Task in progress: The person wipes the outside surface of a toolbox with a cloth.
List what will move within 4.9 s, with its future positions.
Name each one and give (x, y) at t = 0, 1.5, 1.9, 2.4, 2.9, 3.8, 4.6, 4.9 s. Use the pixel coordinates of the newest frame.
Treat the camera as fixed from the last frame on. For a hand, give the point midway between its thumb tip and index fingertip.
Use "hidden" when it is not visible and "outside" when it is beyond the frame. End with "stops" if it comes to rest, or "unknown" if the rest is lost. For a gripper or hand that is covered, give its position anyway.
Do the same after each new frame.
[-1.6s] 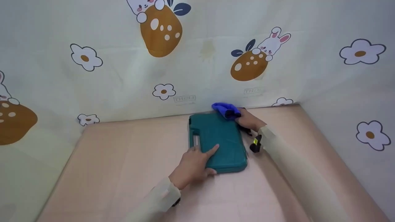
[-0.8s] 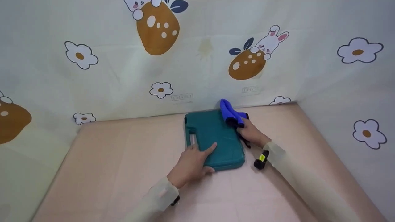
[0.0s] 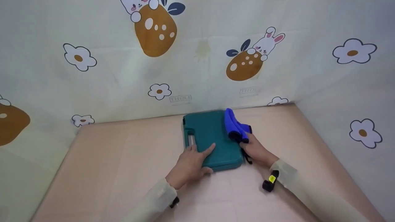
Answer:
blue cloth with black trim: (236, 128) (242, 140) (237, 127) (231, 116) (229, 113) (238, 129) (240, 152) (235, 162)
left hand: (212, 159) (211, 159) (211, 159) (211, 159) (211, 159) (211, 159) (208, 153) (207, 149)
right hand: (234, 139) (243, 157) (238, 142) (234, 130) (231, 126) (237, 145) (241, 160) (232, 175)

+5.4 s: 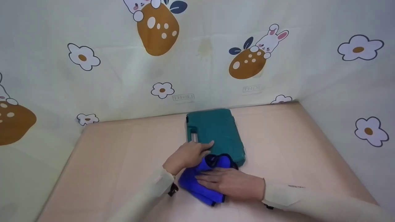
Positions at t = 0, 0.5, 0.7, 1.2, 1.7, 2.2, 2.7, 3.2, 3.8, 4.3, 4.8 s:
blue cloth with black trim: (206, 179) (194, 181) (193, 183) (193, 183) (213, 176) (237, 171) (234, 171) (203, 177) (194, 180) (220, 174) (250, 167)
left hand: (210, 149) (210, 150) (210, 152) (210, 152) (208, 152) (209, 156) (208, 156) (209, 150) (208, 151) (209, 152) (208, 157)
right hand: (204, 188) (189, 190) (187, 189) (192, 187) (213, 183) (235, 178) (230, 179) (203, 181) (194, 183) (219, 180) (248, 172)

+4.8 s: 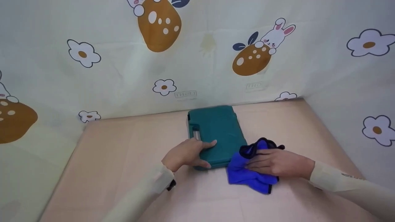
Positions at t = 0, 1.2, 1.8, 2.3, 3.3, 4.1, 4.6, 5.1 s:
teal plastic toolbox: (217, 136) (217, 136) (217, 136) (218, 137) (203, 143) (223, 144) (235, 151) (230, 154)
blue cloth with black trim: (254, 165) (276, 118) (273, 123) stops
left hand: (211, 155) (208, 154) (185, 139) (189, 141) (187, 132) (234, 126) (255, 135) (256, 143)
right hand: (252, 171) (279, 116) (276, 125) (274, 128) (276, 127) (275, 126) (279, 128) (276, 128)

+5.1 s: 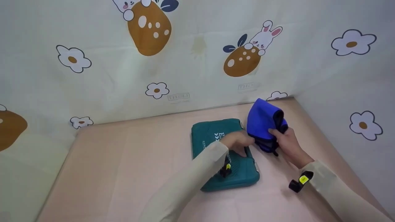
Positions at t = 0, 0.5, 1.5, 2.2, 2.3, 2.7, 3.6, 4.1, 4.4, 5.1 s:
teal plastic toolbox: (225, 154) (224, 154) (217, 147) hidden hidden hidden (217, 146) stops
blue cloth with black trim: (266, 124) (248, 129) (227, 113) (236, 128) (238, 130) (243, 142) (248, 151) (249, 154) (246, 152) (238, 136)
left hand: (250, 143) (235, 155) (220, 157) unknown
right hand: (268, 128) (248, 140) (231, 118) (238, 138) (239, 142) (244, 154) (252, 161) (253, 165) (249, 161) (241, 145)

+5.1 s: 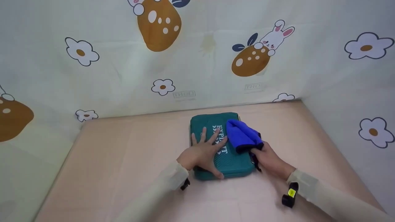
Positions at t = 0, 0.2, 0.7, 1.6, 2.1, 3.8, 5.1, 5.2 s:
teal plastic toolbox: (221, 145) (221, 145) hidden hidden (216, 136) stops
blue cloth with black trim: (243, 137) (242, 134) (240, 129) (245, 140) (241, 150) hidden (223, 112) (223, 113)
right hand: (245, 146) (244, 144) (242, 138) (245, 154) (242, 157) unknown

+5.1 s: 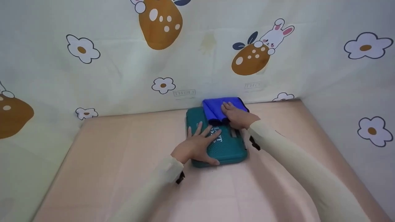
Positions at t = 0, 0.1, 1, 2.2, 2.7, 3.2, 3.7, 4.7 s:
blue cloth with black trim: (223, 110) (223, 111) (212, 110) (199, 112) (198, 116) (198, 119) (205, 118) (214, 115)
left hand: (218, 148) (218, 148) (218, 149) (200, 146) (198, 148) (199, 149) (198, 145) (197, 145)
right hand: (222, 115) (222, 117) (209, 116) (197, 119) (197, 124) (198, 128) (206, 128) (212, 123)

